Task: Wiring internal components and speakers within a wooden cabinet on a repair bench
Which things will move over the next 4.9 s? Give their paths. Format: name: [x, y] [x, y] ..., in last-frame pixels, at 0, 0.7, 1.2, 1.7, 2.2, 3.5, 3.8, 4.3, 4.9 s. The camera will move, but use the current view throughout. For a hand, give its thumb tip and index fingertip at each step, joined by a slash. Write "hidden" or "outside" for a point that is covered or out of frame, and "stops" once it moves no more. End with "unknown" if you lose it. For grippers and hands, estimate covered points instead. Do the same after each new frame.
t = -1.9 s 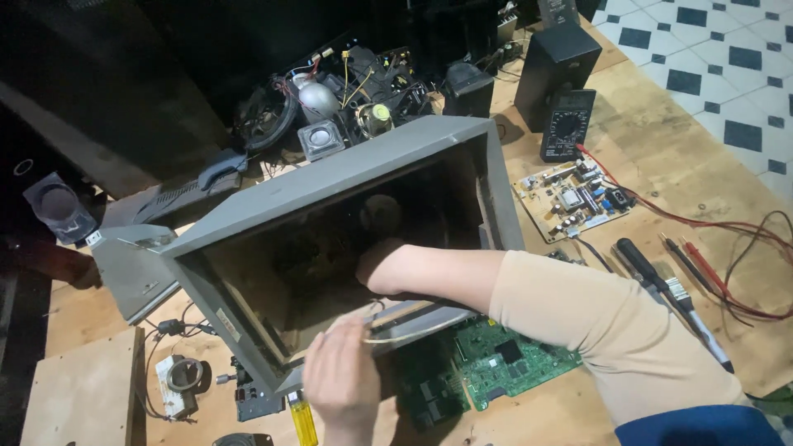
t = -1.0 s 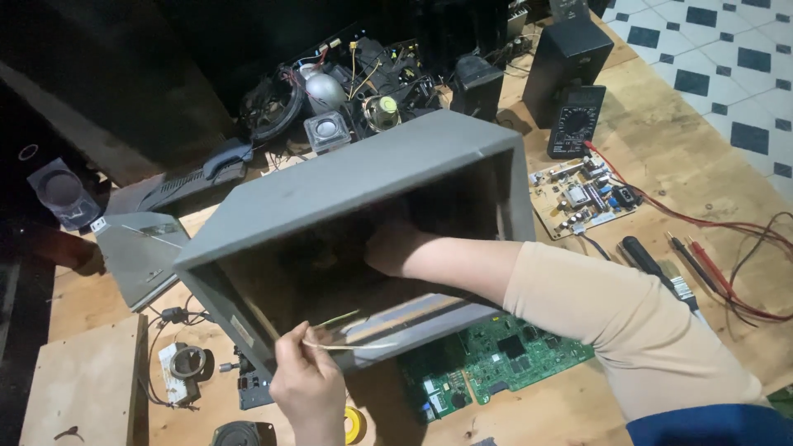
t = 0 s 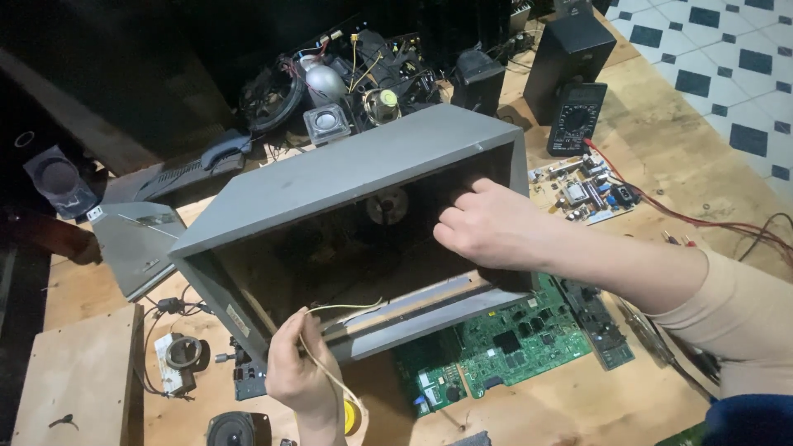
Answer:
grey wooden speaker cabinet: [352, 240] [354, 235] [347, 213] [351, 205] [348, 216] stops
yellow-green wire: [306, 332] [296, 337] [271, 297] [272, 293] [305, 300] [241, 250] [249, 248] [241, 248] [240, 244]
dark speaker lead wire: hidden hidden [303, 266] [303, 266] hidden [282, 207] [281, 207] [280, 224] [285, 224]
left hand: [309, 318]/[299, 315] [283, 318]/[237, 303] [259, 288]/[208, 262] [262, 286]/[222, 260] [271, 283]/[272, 266] [235, 255]/[232, 270] [237, 257]/[230, 268] [234, 253]/[225, 264] [229, 246]/[215, 256]
right hand: [452, 237]/[456, 231] [434, 325]/[410, 296] [410, 297]/[402, 278] [338, 258]/[342, 252] [290, 250]/[296, 246] [300, 220]/[299, 209] [299, 210]/[291, 202] [301, 227]/[292, 220] [305, 235]/[301, 229]

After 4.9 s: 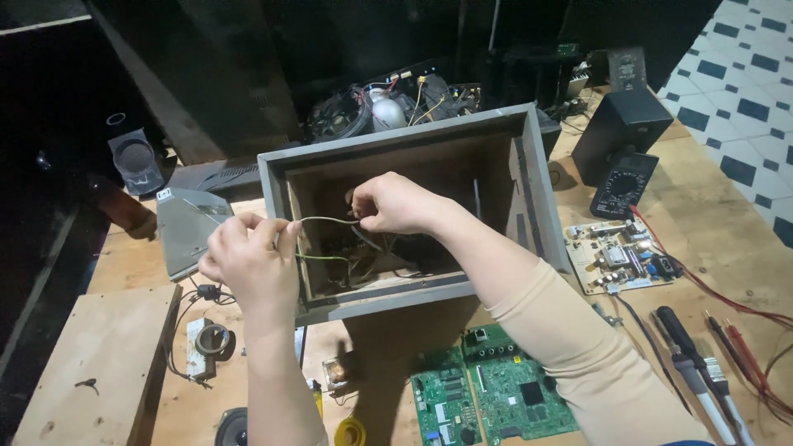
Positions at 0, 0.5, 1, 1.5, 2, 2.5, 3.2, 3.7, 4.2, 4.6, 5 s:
yellow-green wire: [310, 219] [284, 228] [284, 226] [283, 233] [287, 232] [285, 229] [282, 224] [283, 225] [283, 228] [283, 227] [303, 212]
left hand: [301, 219]/[286, 225] [356, 220]/[351, 203] [341, 210]/[345, 210] [331, 207]/[338, 209] [346, 207]/[347, 208] [339, 204]/[346, 211] [345, 218]/[341, 198] [343, 223]/[343, 198] [344, 223]/[345, 202] [343, 223]/[346, 201] [345, 213]/[337, 191]
right hand: [364, 225]/[360, 219] [366, 220]/[357, 215] [358, 222]/[353, 211] [363, 222]/[364, 214] [373, 224]/[369, 216] [373, 225]/[370, 218] [386, 220]/[382, 212] [364, 216]/[352, 199] [370, 214]/[357, 210] [365, 214]/[359, 215] [365, 213]/[366, 216]

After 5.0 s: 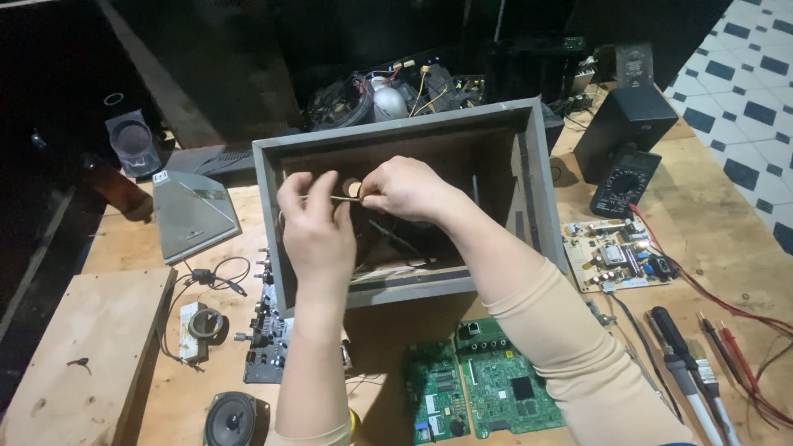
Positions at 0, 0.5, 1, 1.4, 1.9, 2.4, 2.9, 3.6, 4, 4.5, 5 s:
yellow-green wire: [304, 198] [285, 216] [288, 215] [291, 218] [297, 225] [298, 230] [300, 229] [305, 218] [306, 220] [342, 204] hidden
black electrical tape roll: [207, 322] [207, 322] [207, 322] [207, 322] [207, 322] [207, 322] [207, 322] [207, 322] [197, 325] [344, 228] [354, 214]
dark speaker lead wire: [359, 199] [375, 215] [376, 218] [378, 219] [379, 222] [378, 228] [380, 228] [384, 233] [385, 235] [383, 225] hidden
left hand: [345, 201]/[338, 178] [365, 200]/[363, 206] [367, 207]/[362, 214] [369, 211]/[363, 220] [372, 220]/[365, 235] [375, 220]/[367, 232] [372, 225]/[368, 229] [157, 288]/[154, 291] [193, 328]/[190, 325] [345, 211]/[341, 209] [345, 203]/[370, 191]
right hand: [366, 202]/[367, 205] [372, 214]/[377, 223] [374, 217]/[377, 217] [377, 216]/[381, 217] [381, 219]/[384, 222] [382, 224]/[384, 226] [383, 221]/[386, 223] [380, 228]/[382, 226] [376, 228]/[377, 226] [377, 206]/[375, 207] [380, 200]/[375, 199]

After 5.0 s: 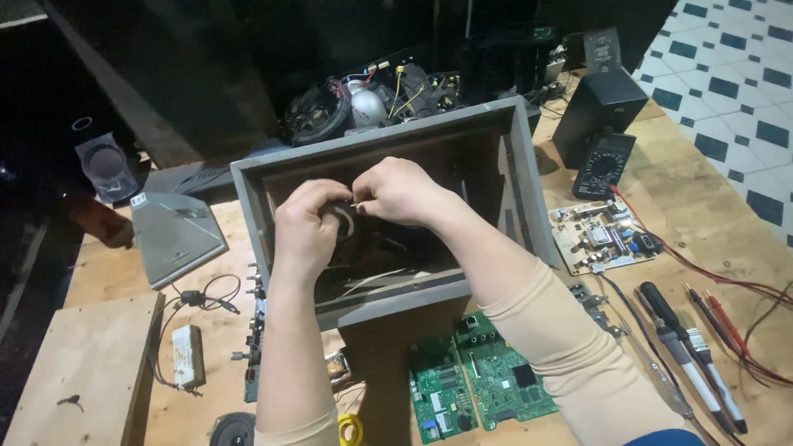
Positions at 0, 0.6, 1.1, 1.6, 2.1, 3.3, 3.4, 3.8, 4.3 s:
black electrical tape roll: [337, 222] [341, 223] [341, 218] [341, 215] [341, 218] [331, 212] [330, 213] [327, 203] [319, 204]
left hand: [326, 211]/[350, 197] [335, 211]/[347, 198] [336, 217]/[345, 200] [336, 219]/[340, 199] [341, 205]/[343, 199] [321, 197]/[320, 169] [322, 197]/[316, 170] [328, 203]/[317, 163] [319, 193]/[317, 174]
right hand: [362, 204]/[357, 204] [361, 207]/[357, 204] [359, 204]/[350, 196] [353, 226]/[339, 197] [356, 200]/[344, 188] [362, 213]/[343, 189] [360, 210]/[343, 185] [340, 208]/[324, 183] [350, 185]/[332, 164]

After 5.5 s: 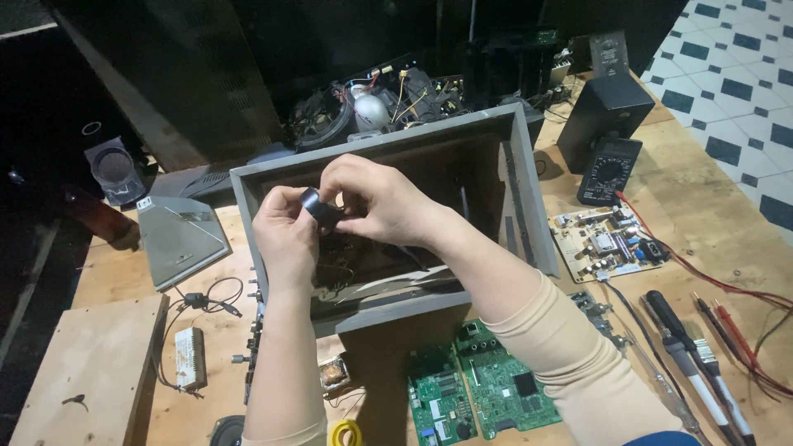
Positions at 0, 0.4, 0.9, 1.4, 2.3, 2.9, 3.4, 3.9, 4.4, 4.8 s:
left hand: [315, 191]/[313, 195] [319, 197]/[319, 199] [318, 197]/[318, 202] [302, 192]/[305, 200] [307, 196]/[308, 202] [313, 200]/[318, 201] [315, 198]/[317, 201] [313, 203]/[320, 199] [315, 205]/[322, 197] [329, 202]/[320, 180]
right hand: [336, 224]/[322, 201] [333, 229]/[319, 207] [337, 229]/[326, 208] [329, 219]/[319, 205] [331, 228]/[327, 215] [330, 228]/[332, 220] stops

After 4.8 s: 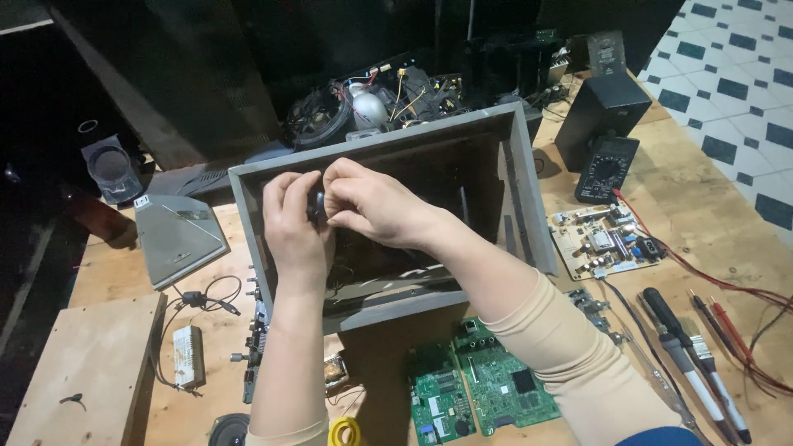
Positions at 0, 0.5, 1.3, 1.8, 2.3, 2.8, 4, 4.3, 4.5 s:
left hand: [330, 200]/[321, 178] [324, 195]/[324, 186] [311, 196]/[322, 187] [309, 200]/[315, 187] [310, 211]/[324, 192] [314, 204]/[317, 191] [315, 198]/[327, 191] [317, 204]/[327, 195] [316, 208]/[329, 195]
right hand: [330, 220]/[337, 218] [337, 211]/[333, 208] [330, 223]/[333, 220] [330, 230]/[322, 208] [330, 234]/[324, 217] [330, 232]/[324, 213] [334, 207]/[333, 205] [335, 203]/[343, 204] [335, 207]/[348, 208]

